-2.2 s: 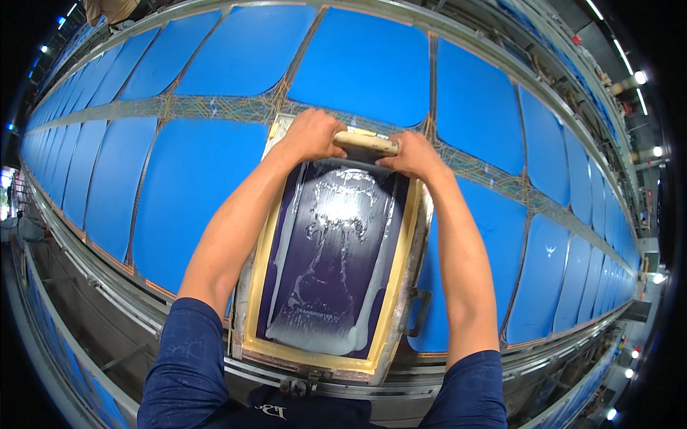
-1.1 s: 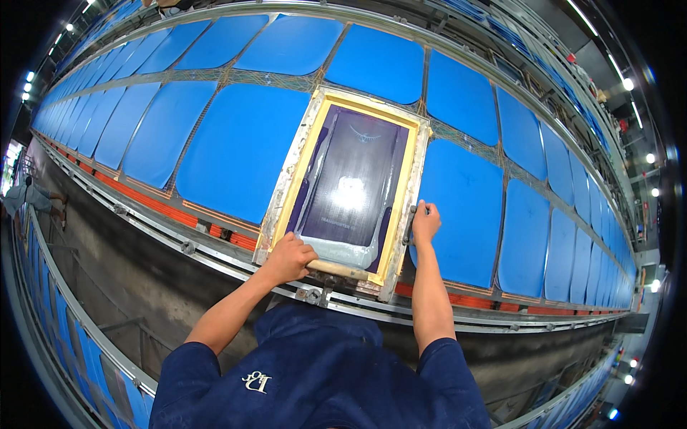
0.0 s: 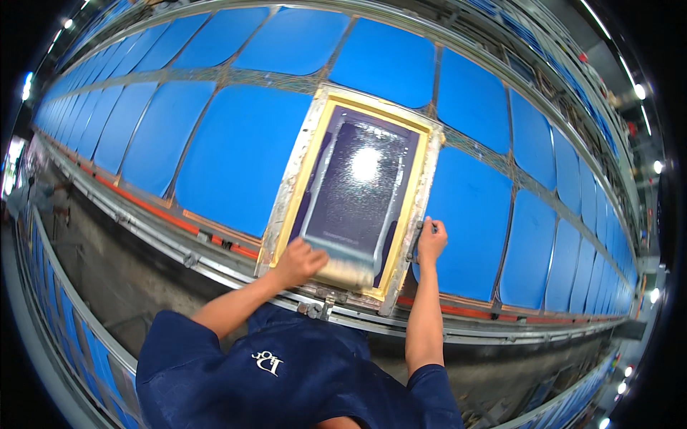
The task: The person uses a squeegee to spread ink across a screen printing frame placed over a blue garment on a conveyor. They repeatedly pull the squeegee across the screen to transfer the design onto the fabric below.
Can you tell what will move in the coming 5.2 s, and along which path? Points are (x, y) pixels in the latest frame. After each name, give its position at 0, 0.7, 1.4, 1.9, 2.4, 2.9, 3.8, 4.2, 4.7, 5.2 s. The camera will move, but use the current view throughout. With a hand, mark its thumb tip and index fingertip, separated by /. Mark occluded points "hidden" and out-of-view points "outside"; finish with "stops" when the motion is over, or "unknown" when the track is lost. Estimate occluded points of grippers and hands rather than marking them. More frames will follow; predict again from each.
wooden-handled squeegee: (338, 272) (226, 203) (237, 193) (289, 91) (238, 220) (273, 126) (238, 223) (231, 242) (267, 129) (259, 157)
screen printing frame: (354, 193) (264, 165) (266, 165) (266, 165) (266, 165) (266, 165) (266, 165) (278, 169) stops
left hand: (319, 259)/(325, 254) (216, 221)/(211, 214) (225, 191)/(225, 182) (272, 99)/(276, 87) (220, 216)/(225, 208) (253, 132)/(255, 123) (224, 223)/(225, 214) (214, 241)/(217, 231) (250, 138)/(250, 128) (240, 157)/(245, 152)
right hand: (429, 219)/(429, 225) (334, 177)/(336, 184) (316, 167)/(327, 167) (297, 102)/(308, 96) (262, 228)/(258, 214) (287, 139)/(294, 129) (255, 228)/(261, 217) (334, 180)/(341, 188) (330, 185)/(335, 194) (331, 184)/(335, 193)

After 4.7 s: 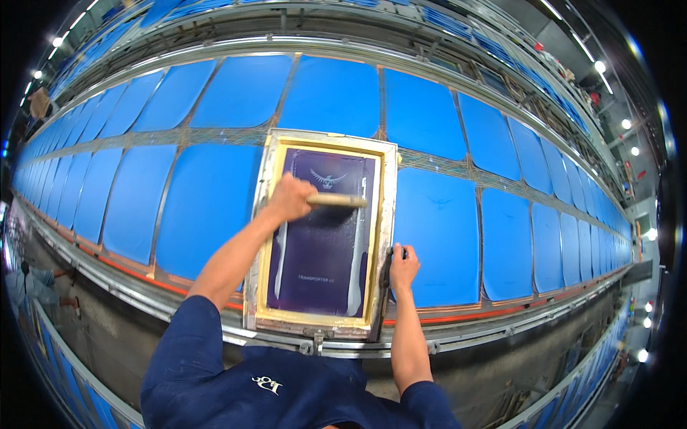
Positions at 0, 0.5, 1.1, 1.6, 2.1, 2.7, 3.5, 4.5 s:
wooden-handled squeegee: (331, 201) (329, 231) (284, 303) (287, 303) (300, 153) (296, 195) (303, 145) (284, 309)
screen printing frame: (324, 230) (322, 234) (285, 219) stops
left hand: (314, 212)/(312, 201) (306, 233)/(311, 228) (260, 305)/(265, 297) (263, 306)/(265, 297) (279, 161)/(277, 151) (276, 200)/(276, 194) (287, 155)/(283, 144) (257, 312)/(261, 303)
right hand: (398, 244)/(399, 250) (396, 243)/(398, 249) (366, 227)/(365, 235) (368, 225)/(368, 232) (328, 161)/(341, 147) (310, 207)/(318, 199) (318, 158)/(324, 149) (361, 226)/(369, 228)

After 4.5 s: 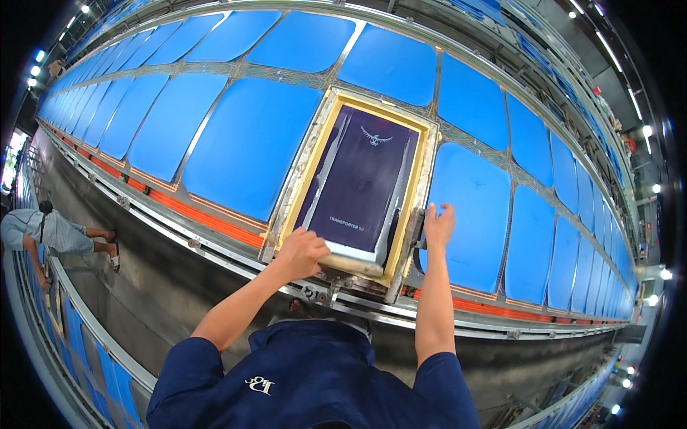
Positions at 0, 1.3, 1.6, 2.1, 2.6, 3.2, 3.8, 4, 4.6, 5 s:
wooden-handled squeegee: (347, 265) (347, 256) (335, 250) (328, 236) (345, 141) (353, 122) (334, 164) (359, 104) (342, 160) (317, 232)
screen printing frame: (356, 187) (361, 184) (346, 170) (339, 163) (331, 163) stops
left hand: (317, 264)/(326, 255) (324, 245)/(332, 241) (303, 248)/(312, 237) (300, 236)/(305, 228) (324, 142)/(324, 133) (334, 122)/(333, 115) (314, 163)/(315, 155) (341, 107)/(340, 98) (321, 160)/(320, 154) (288, 229)/(295, 222)
right hand: (430, 205)/(435, 210) (432, 208)/(429, 217) (428, 184)/(425, 196) (412, 186)/(408, 193) (401, 167)/(408, 168) (363, 137)/(371, 132) (353, 180)/(358, 170) (372, 118)/(380, 112) (353, 175)/(359, 168) (375, 197)/(385, 193)

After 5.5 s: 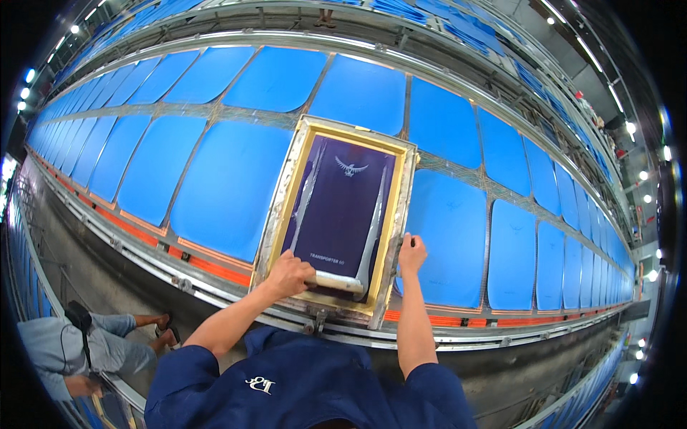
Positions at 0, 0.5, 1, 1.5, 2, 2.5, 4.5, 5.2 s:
wooden-handled squeegee: (331, 281) (357, 150) (332, 303) (327, 285) (330, 274) (351, 140) (327, 272) (329, 251)
left hand: (306, 281)/(309, 274) (343, 157)/(344, 146) (310, 298)/(315, 292) (300, 288)/(306, 280) (307, 273)/(308, 264) (333, 146)/(333, 136) (301, 275)/(304, 268) (305, 250)/(307, 243)
right hand: (408, 234)/(408, 241) (408, 243)/(406, 250) (416, 232)/(415, 240) (401, 225)/(400, 231) (399, 230)/(401, 236) (362, 152)/(368, 147) (378, 229)/(389, 222) (401, 228)/(404, 233)

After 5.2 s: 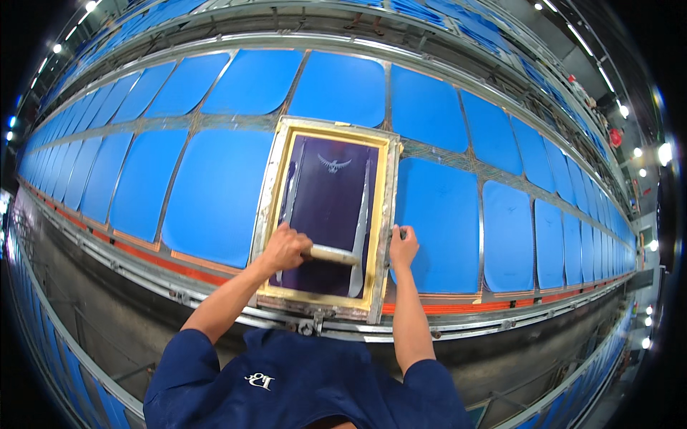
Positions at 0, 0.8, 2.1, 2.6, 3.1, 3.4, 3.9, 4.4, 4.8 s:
wooden-handled squeegee: (326, 254) (322, 269) (250, 259) (264, 253) (239, 246) (201, 229) (250, 198) (263, 148) (237, 268)
screen printing frame: (327, 214) (327, 217) (266, 205) (262, 217) (261, 218) (259, 216) (252, 212) stops
left hand: (303, 254)/(305, 248) (298, 266)/(307, 259) (238, 245)/(239, 245) (260, 236)/(266, 235) (219, 257)/(217, 251) (206, 251)/(199, 250) (235, 204)/(232, 197) (249, 157)/(249, 149) (222, 269)/(218, 263)
right hand: (397, 227)/(400, 231) (396, 229)/(398, 236) (320, 210)/(330, 211) (318, 217)/(324, 219) (316, 212)/(322, 215) (317, 214)/(324, 217) (288, 189)/(301, 179) (271, 160)/(280, 152) (256, 275)/(252, 262)

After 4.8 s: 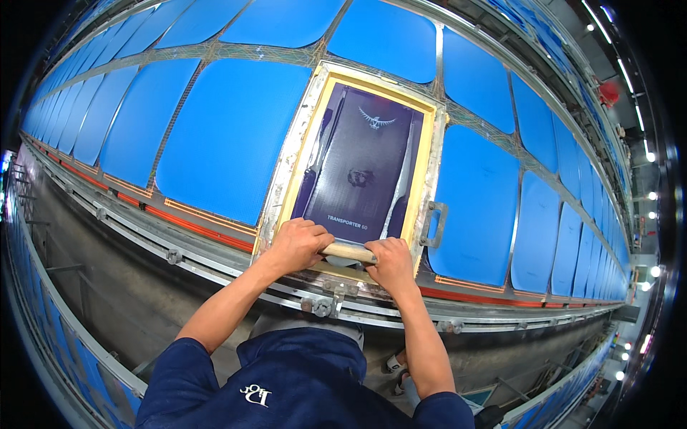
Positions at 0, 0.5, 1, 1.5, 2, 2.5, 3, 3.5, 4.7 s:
wooden-handled squeegee: (347, 252) (386, 108) (382, 144) (355, 254) (288, 228) (204, 236) (247, 97) (259, 81) (263, 72)
screen printing frame: (359, 176) (359, 176) (359, 176) (359, 176) (302, 150) (224, 144) (225, 133) stops
left hand: (324, 252)/(323, 244) (364, 113)/(362, 104) (362, 148)/(358, 139) (327, 253)/(330, 245) (259, 231)/(261, 218) (181, 234)/(184, 222) (229, 109)/(227, 97) (242, 90)/(242, 79) (248, 78)/(247, 70)
right hand: (367, 262)/(367, 246) (399, 127)/(405, 118) (393, 159)/(399, 150) (445, 197)/(450, 201) (395, 173)/(401, 183) (313, 150)/(320, 161) (296, 128)/(311, 128) (273, 96)/(281, 88) (275, 85)/(285, 77)

